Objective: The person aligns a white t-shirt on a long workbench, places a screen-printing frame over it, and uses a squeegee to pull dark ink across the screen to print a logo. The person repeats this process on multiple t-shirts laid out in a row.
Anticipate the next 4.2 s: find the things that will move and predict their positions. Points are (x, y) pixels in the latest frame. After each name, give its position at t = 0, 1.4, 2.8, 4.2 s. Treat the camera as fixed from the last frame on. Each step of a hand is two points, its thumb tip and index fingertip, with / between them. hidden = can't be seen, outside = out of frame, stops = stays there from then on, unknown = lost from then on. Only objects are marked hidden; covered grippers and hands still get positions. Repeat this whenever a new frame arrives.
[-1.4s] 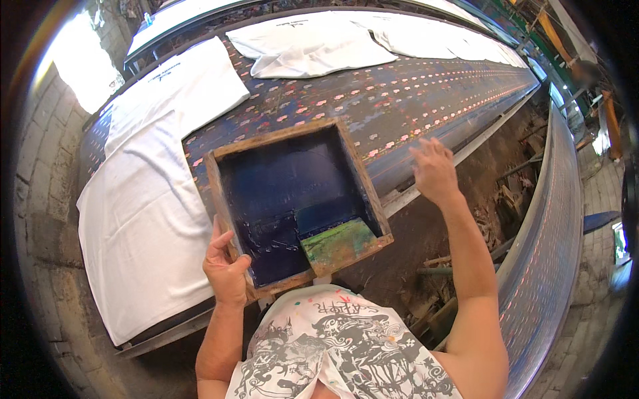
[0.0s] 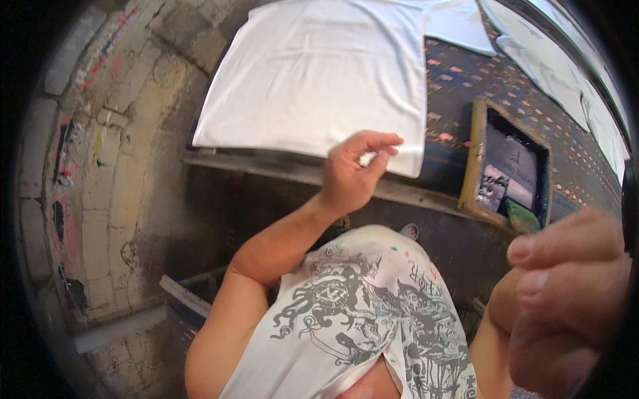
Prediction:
white folded cloth: (319, 85) (319, 85) (319, 43) (319, 97)
left hand: (384, 162)/(395, 146) (214, 146)/(218, 148) (190, 40)/(198, 41) (216, 108)/(212, 100)
right hand: (504, 326)/(531, 301) (369, 241)/(368, 239) (484, 39)/(472, 48) (430, 138)/(440, 142)

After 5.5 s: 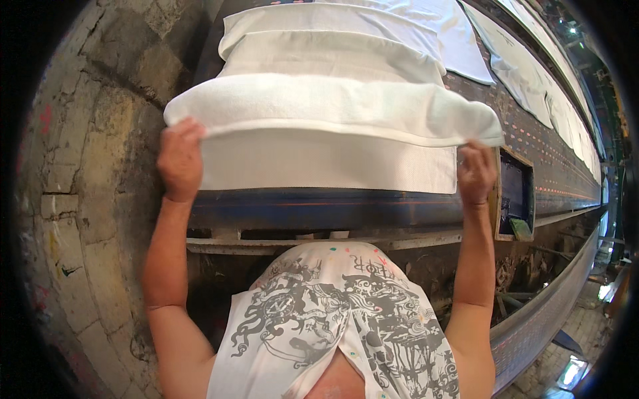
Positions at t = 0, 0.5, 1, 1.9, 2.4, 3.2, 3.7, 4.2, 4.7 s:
left hand: (194, 135)/(200, 130) (218, 166)/(223, 162) (264, 172)/(271, 162) (271, 183)/(275, 173) (273, 189)/(278, 181) (205, 176)/(204, 165) (202, 174)/(197, 165) (242, 161)/(243, 153) (221, 161)/(217, 152)
right hand: (467, 150)/(462, 149) (439, 182)/(436, 174) (385, 178)/(379, 167) (371, 186)/(364, 175) (372, 193)/(363, 181) (371, 193)/(361, 180) (374, 193)/(363, 179) (362, 197)/(358, 187) (456, 164)/(460, 160)

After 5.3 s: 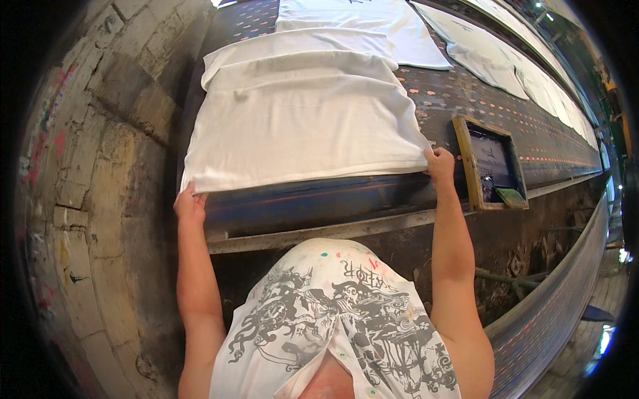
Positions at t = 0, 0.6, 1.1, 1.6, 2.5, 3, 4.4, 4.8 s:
white folded cloth: (305, 115) (299, 109) (291, 116) (297, 128) (290, 131) (293, 132) (295, 137) (299, 138)
left hand: (192, 181)/(191, 179) (183, 170)/(186, 170) (174, 184)/(177, 183) (195, 209)/(194, 203) (235, 214)/(234, 202) (263, 210)/(269, 200) (225, 220)/(231, 212) (216, 223)/(220, 219)
right hand: (423, 151)/(425, 157) (423, 145)/(431, 133) (445, 147)/(444, 138) (434, 184)/(429, 167) (376, 194)/(369, 185) (338, 204)/(335, 199) (345, 211)/(346, 209) (351, 204)/(350, 202)

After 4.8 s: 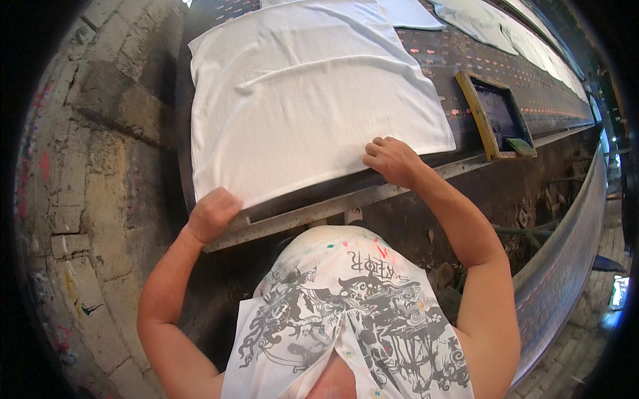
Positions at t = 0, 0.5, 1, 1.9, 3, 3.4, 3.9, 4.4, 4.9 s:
white folded cloth: (312, 105) (307, 98) (312, 105) (315, 95) (319, 92) (315, 98) (336, 84) (303, 58) (303, 58)
left hand: (233, 211)/(237, 205) (273, 184)/(270, 154) (304, 161)/(294, 127) (337, 163)/(329, 129) (400, 130)/(388, 100) (423, 139)/(418, 110) (413, 135)/(413, 110) (471, 136)/(460, 116) (488, 142)/(472, 112)
right hand: (374, 167)/(373, 165) (389, 170)/(379, 164) (438, 140)/(445, 128) (432, 136)/(434, 130) (441, 135)/(446, 115) (442, 137)/(446, 121) (464, 141)/(467, 132) (537, 157)/(532, 153) (535, 160)/(529, 154)

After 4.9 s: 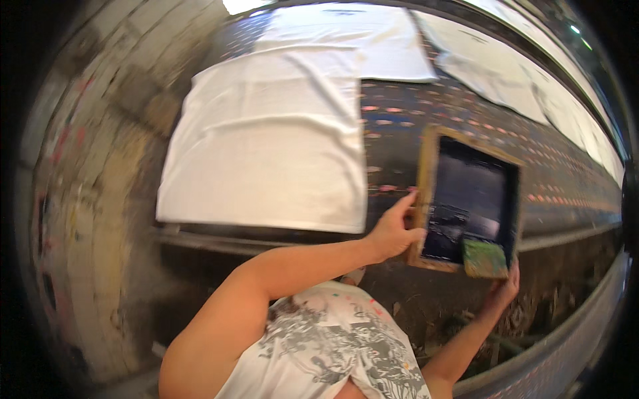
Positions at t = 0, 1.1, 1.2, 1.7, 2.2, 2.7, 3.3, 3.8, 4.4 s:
wooden screen-printing frame: (467, 204) (233, 175) (235, 180) (239, 185) (241, 187) (244, 188) (244, 188) (246, 186) (247, 184)
green squeegee: (485, 259) (240, 219) (243, 224) (249, 230) (251, 231) (253, 231) (255, 230) (234, 229) (228, 214)
left hand: (422, 234)/(418, 190) (197, 199)/(190, 177) (200, 204)/(193, 181) (204, 207)/(197, 184) (202, 207)/(198, 184) (204, 206)/(199, 183) (203, 207)/(199, 184) (203, 207)/(199, 184) (200, 171)/(195, 155)
right hand: (515, 264)/(513, 254) (294, 216)/(306, 204) (296, 221)/(307, 212) (304, 231)/(313, 221) (301, 228)/(306, 219) (302, 230)/(307, 218) (304, 232)/(307, 218) (256, 250)/(243, 233) (254, 219)/(240, 207)

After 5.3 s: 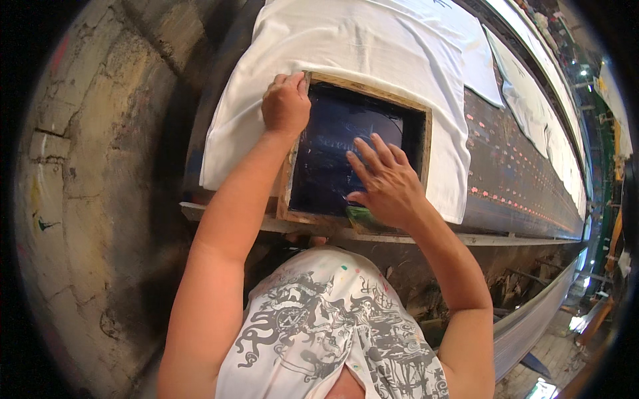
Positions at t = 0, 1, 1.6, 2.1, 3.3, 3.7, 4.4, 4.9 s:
green squeegee: (371, 219) (371, 219) (375, 219) (377, 208) (350, 102) (354, 139) (368, 193) (343, 122)
right hand: (350, 193)/(351, 154) (391, 197)/(390, 169) (382, 239)/(373, 215) (390, 227)/(373, 207) (371, 117)/(353, 101) (373, 141)/(354, 136) (381, 201)/(369, 185) (359, 134)/(341, 117)

